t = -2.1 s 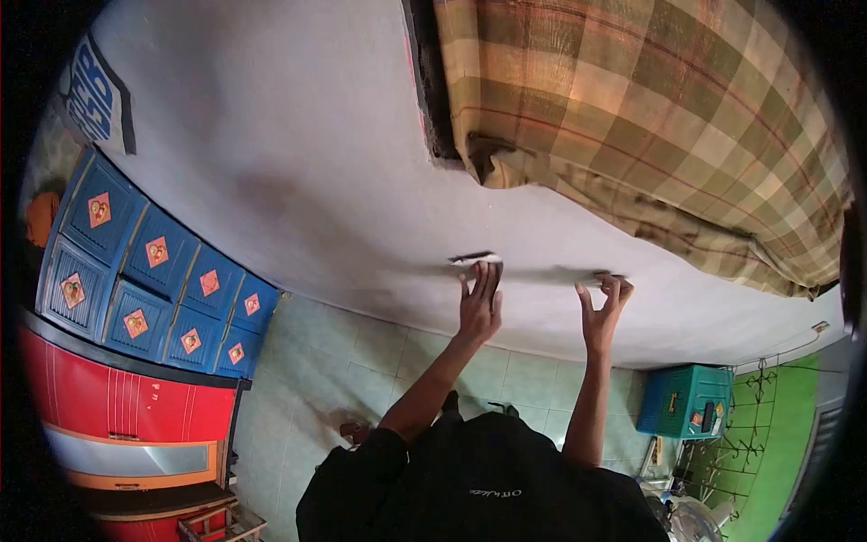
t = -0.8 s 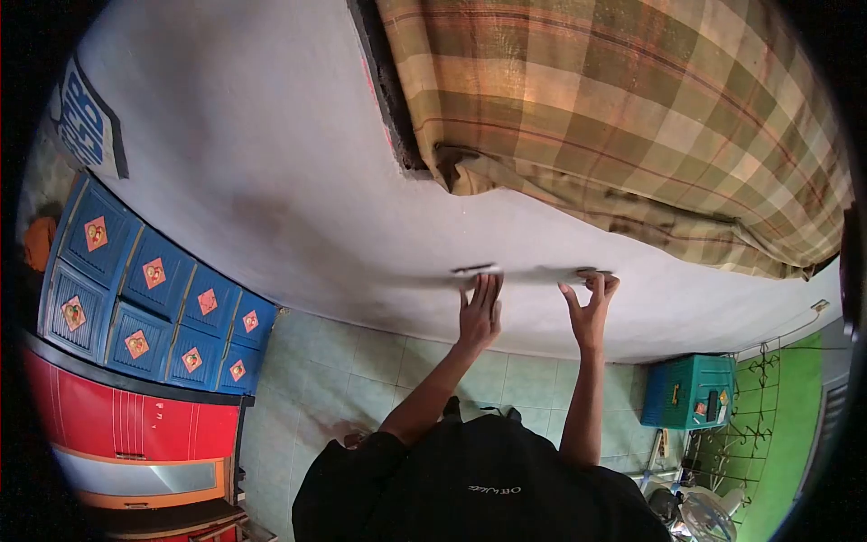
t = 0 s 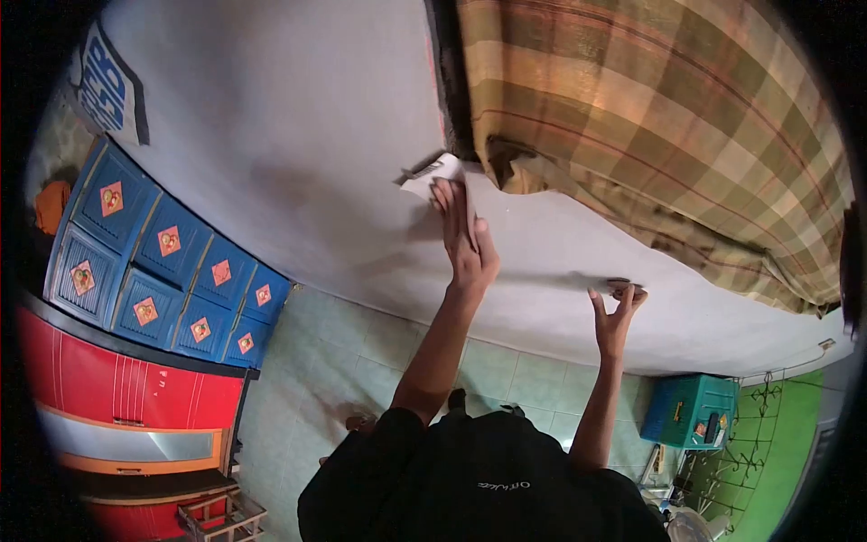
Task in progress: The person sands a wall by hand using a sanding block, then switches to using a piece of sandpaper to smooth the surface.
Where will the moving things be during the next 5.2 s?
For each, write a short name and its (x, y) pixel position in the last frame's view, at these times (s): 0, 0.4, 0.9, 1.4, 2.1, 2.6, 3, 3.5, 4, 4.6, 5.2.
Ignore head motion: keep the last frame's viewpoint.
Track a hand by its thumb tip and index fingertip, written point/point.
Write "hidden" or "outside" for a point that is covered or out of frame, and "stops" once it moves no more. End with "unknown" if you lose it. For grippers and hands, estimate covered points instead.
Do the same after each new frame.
folded piece of sandpaper: (436, 178) (424, 224) (434, 271) (429, 280) (398, 244) (416, 240) (448, 258) (517, 275) (591, 290) (629, 309) (630, 307)
left hand: (482, 215)/(458, 181) (460, 249)/(439, 225) (459, 288)/(445, 270) (449, 296)/(438, 279) (427, 261)/(411, 243) (442, 262)/(425, 239) (471, 279)/(464, 255) (530, 299)/(530, 276) (603, 314)/(601, 289) (638, 329)/(637, 307) (640, 329)/(634, 305)
right hand: (593, 289)/(613, 283) (591, 288)/(612, 283) (592, 280)/(616, 281) (562, 279)/(611, 276) (512, 273)/(589, 272) (506, 273)/(588, 272) (512, 291)/(587, 275) (601, 318)/(650, 306) (681, 334)/(716, 321) (707, 328)/(737, 309) (733, 309)/(762, 300)

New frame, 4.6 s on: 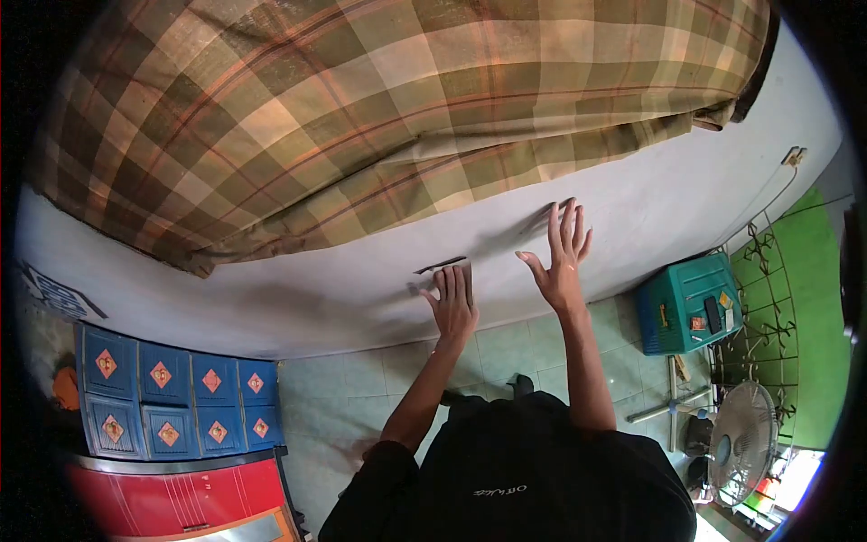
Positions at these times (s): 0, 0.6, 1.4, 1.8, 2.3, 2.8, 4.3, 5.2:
folded piece of sandpaper: (446, 271) (448, 268) (460, 248) (427, 228) (423, 224) (431, 226) (358, 238) (442, 213)
left hand: (472, 285)/(454, 264) (477, 283)/(455, 263) (492, 262)/(469, 242) (478, 244)/(442, 228) (472, 237)/(433, 221) (479, 239)/(442, 226) (409, 236)/(373, 221) (490, 230)/(455, 209)
right hand: (518, 253)/(556, 205) (549, 208)/(590, 170) (591, 185)/(610, 150) stops

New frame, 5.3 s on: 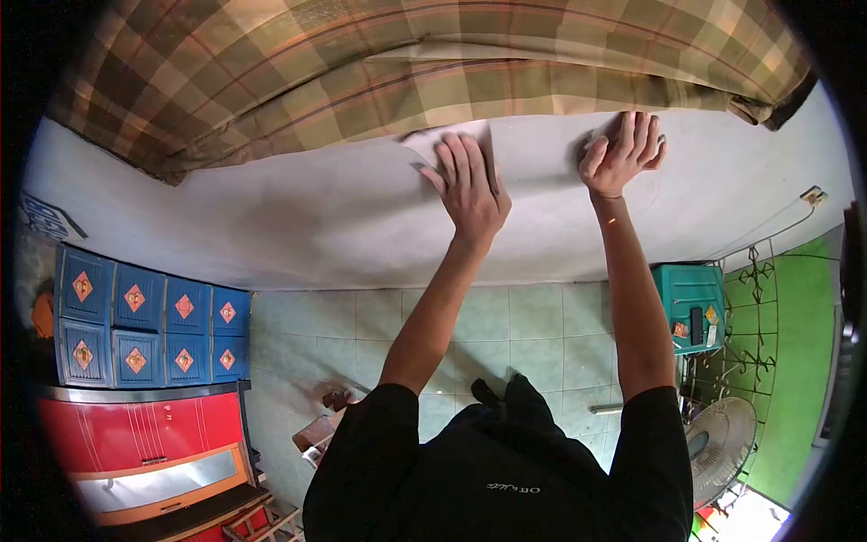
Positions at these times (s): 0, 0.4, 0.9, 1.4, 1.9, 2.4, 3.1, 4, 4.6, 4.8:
folded piece of sandpaper: (448, 138) (510, 175) (452, 205) (444, 237) (460, 242) (458, 243) (448, 220) (418, 248) (376, 233) (382, 230)
left hand: (494, 166)/(462, 134) (526, 204)/(518, 173) (480, 220)/(460, 196) (467, 248)/(449, 229) (478, 254)/(465, 234) (476, 255)/(463, 236) (486, 221)/(456, 211) (403, 239)/(408, 226) (393, 227)/(378, 223) (394, 224)/(388, 222)

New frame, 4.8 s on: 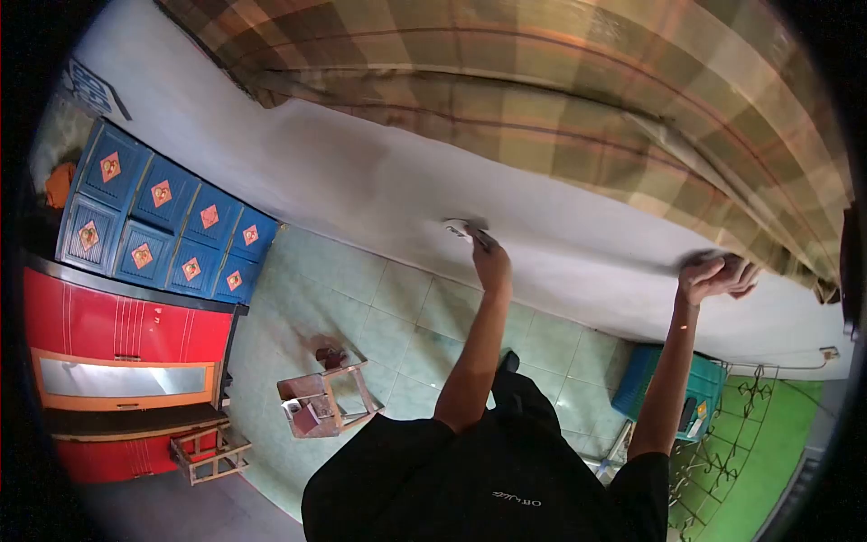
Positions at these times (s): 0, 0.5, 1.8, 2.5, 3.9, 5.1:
folded piece of sandpaper: (466, 230) (456, 232) (450, 229) (464, 241) (433, 258) (428, 255)
left hand: (482, 231)/(473, 223) (477, 236)/(456, 225) (473, 229)/(459, 217) (472, 236)/(488, 237) (437, 252)/(438, 243) (429, 251)/(429, 240)
right hand: (717, 256)/(748, 248) (642, 262)/(685, 267) (635, 261)/(631, 260) (629, 261)/(676, 267) (421, 193)/(446, 174) (427, 186)/(450, 162)

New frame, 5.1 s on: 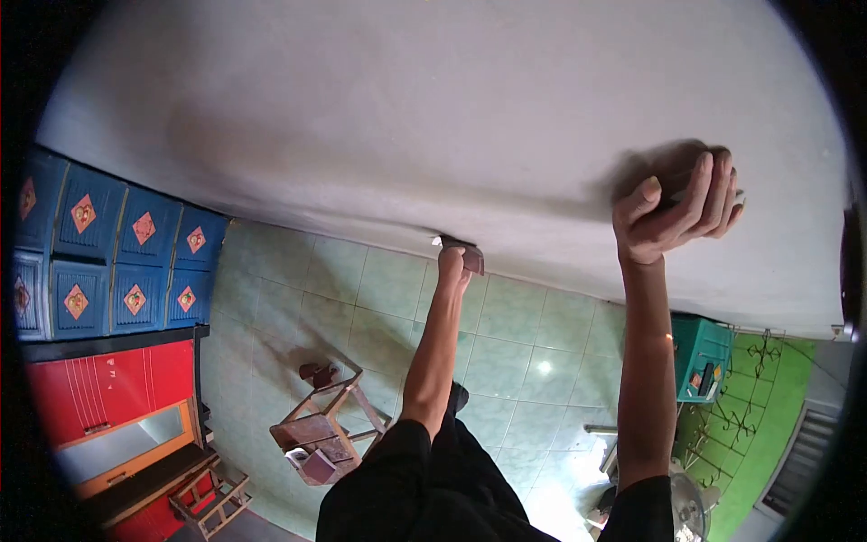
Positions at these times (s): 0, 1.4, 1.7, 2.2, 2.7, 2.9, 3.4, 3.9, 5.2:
folded piece of sandpaper: (462, 251) (447, 248) (456, 248) (457, 242) (427, 235) (440, 224) (425, 222) (391, 227) (389, 229)
left hand: (464, 245)/(461, 229) (451, 235)/(447, 222) (460, 243)/(456, 227) (466, 238)/(460, 221) (430, 221)/(433, 211) (451, 212)/(471, 208) (424, 207)/(446, 207) (394, 214)/(399, 211) (395, 224)/(394, 203)
right hand: (652, 180)/(701, 147) (651, 176)/(699, 145) (647, 180)/(699, 150) (654, 180)/(699, 151) (652, 178)/(697, 154) (652, 175)/(695, 149) (646, 173)/(688, 146) (645, 176)/(701, 153) (422, 132)/(585, 38)

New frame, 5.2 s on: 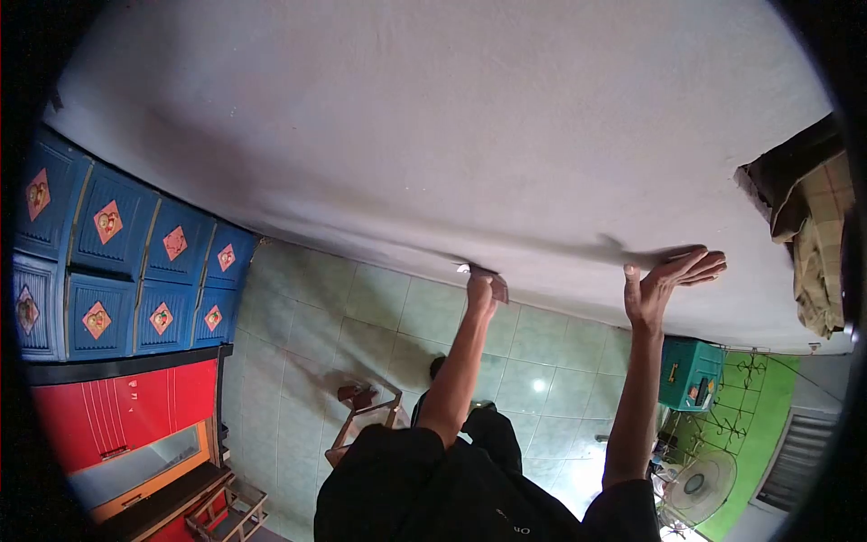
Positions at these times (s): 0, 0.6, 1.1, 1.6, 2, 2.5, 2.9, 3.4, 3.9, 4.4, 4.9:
folded piece of sandpaper: (485, 278) (482, 281) (481, 280) (477, 278) (481, 273) (492, 264) (493, 265) (462, 260) (455, 262) (465, 261) (422, 261)
left hand: (492, 274)/(488, 256) (485, 276)/(480, 253) (484, 275)/(482, 257) (482, 271)/(481, 254) (489, 264)/(488, 251) (513, 272)/(495, 250) (514, 283)/(491, 256) (488, 270)/(466, 251) (478, 273)/(464, 255) (486, 275)/(467, 251) (429, 251)/(439, 255)

